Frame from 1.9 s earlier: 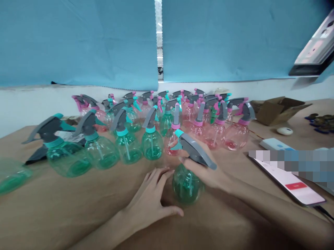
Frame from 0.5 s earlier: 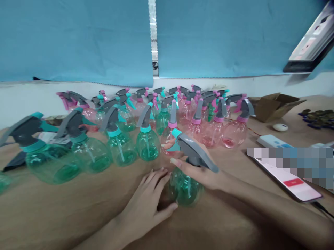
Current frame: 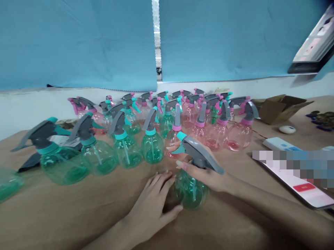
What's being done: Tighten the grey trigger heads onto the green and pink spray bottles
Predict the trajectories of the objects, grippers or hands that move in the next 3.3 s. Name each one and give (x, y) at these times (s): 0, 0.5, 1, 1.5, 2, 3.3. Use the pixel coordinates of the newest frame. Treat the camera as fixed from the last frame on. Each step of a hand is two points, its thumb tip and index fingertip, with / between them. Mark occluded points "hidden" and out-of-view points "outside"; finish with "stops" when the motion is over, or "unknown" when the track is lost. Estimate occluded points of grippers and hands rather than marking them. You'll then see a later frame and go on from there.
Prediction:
right hand: (179, 165)/(174, 150) (179, 166)/(176, 151) (180, 165)/(178, 153) (181, 164)/(181, 159) (180, 163)/(176, 149) (179, 164)/(181, 166)

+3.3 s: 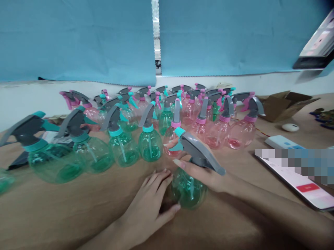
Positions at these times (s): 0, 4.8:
right hand: (177, 164)/(179, 167) (183, 167)/(174, 149)

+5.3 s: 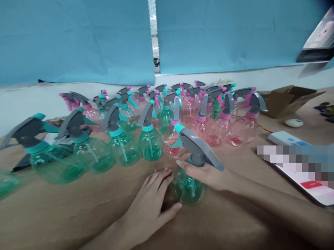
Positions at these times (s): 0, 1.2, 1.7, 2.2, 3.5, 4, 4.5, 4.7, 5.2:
green spray bottle with grey trigger: (190, 176) (190, 176) (192, 176) hidden (10, 198) (17, 182) (21, 172) stops
green spray bottle with grey trigger: (52, 158) (52, 158) (52, 158) (52, 158) (52, 158) (55, 166) (63, 164) (58, 170) (61, 211)
left hand: (178, 204)/(177, 179) (179, 204)/(177, 179) (179, 206)/(177, 180) (178, 204)/(178, 177) outside (1, 203)/outside (11, 191)/outside (7, 194)/outside (38, 247)/(46, 198)

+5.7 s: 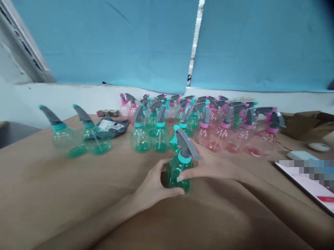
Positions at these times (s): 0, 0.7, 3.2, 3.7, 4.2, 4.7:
green spray bottle with grey trigger: (181, 168) (210, 163) (208, 159) (208, 160) (208, 161) hidden
left hand: (184, 191)/(175, 161) (204, 193)/(197, 158) (184, 171)/(186, 159) stops
right hand: (181, 177)/(176, 139) (207, 152)/(200, 138) (204, 148)/(197, 141) (201, 150)/(196, 135) (199, 151)/(195, 136) unknown

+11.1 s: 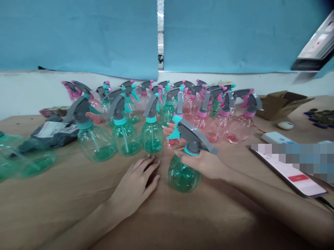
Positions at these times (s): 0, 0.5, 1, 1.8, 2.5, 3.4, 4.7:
green spray bottle with grey trigger: (186, 164) (186, 164) (186, 164) (187, 164) (180, 170) (22, 221) (48, 156)
left hand: (158, 176)/(160, 162) (157, 176)/(160, 163) (158, 176)/(160, 162) (158, 176)/(160, 163) (161, 184)/(164, 167) (40, 231)/(21, 214) (49, 158)/(38, 147)
right hand: (178, 154)/(173, 158) (178, 154)/(169, 151) (177, 153)/(170, 150) (181, 154)/(173, 147) (169, 153)/(169, 152) outside/(8, 182) (73, 146)/(98, 140)

